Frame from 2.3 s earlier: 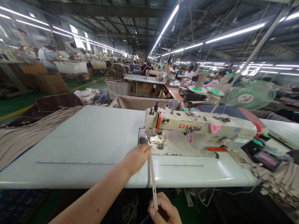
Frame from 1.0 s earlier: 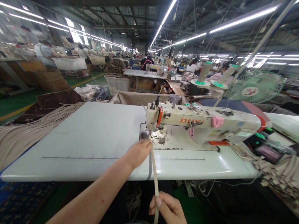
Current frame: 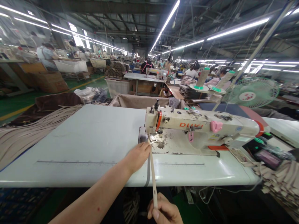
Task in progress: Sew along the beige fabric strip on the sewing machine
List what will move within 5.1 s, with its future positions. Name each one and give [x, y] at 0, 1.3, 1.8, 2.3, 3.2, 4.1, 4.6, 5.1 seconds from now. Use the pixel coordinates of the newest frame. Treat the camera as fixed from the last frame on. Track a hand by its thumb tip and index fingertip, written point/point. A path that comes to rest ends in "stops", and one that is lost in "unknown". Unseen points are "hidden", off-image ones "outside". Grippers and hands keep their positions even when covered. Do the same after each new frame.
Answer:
beige fabric strip: [153, 177] [155, 183] [154, 180] [154, 178] [152, 170] [153, 181] stops

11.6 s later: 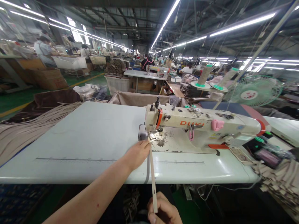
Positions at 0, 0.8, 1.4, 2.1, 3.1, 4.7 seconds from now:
right hand: [150, 213]/[148, 216] [153, 205]/[148, 217] [153, 205]/[147, 217] [154, 208]/[146, 222] [152, 191]/[148, 199] [153, 194]/[148, 203]

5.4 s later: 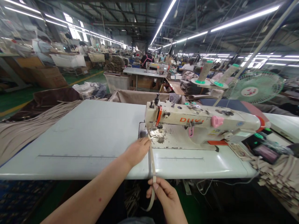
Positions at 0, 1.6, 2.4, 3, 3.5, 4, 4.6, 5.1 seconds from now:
beige fabric strip: [153, 168] [154, 173] [153, 171] [153, 171] [153, 172] [154, 171] [154, 170] [157, 174]
right hand: [154, 181]/[148, 183] [152, 200]/[146, 213] [153, 191]/[147, 201] [154, 194]/[147, 208] [154, 195]/[148, 210] [157, 197]/[149, 210] [153, 192]/[149, 196] [158, 205]/[153, 215]

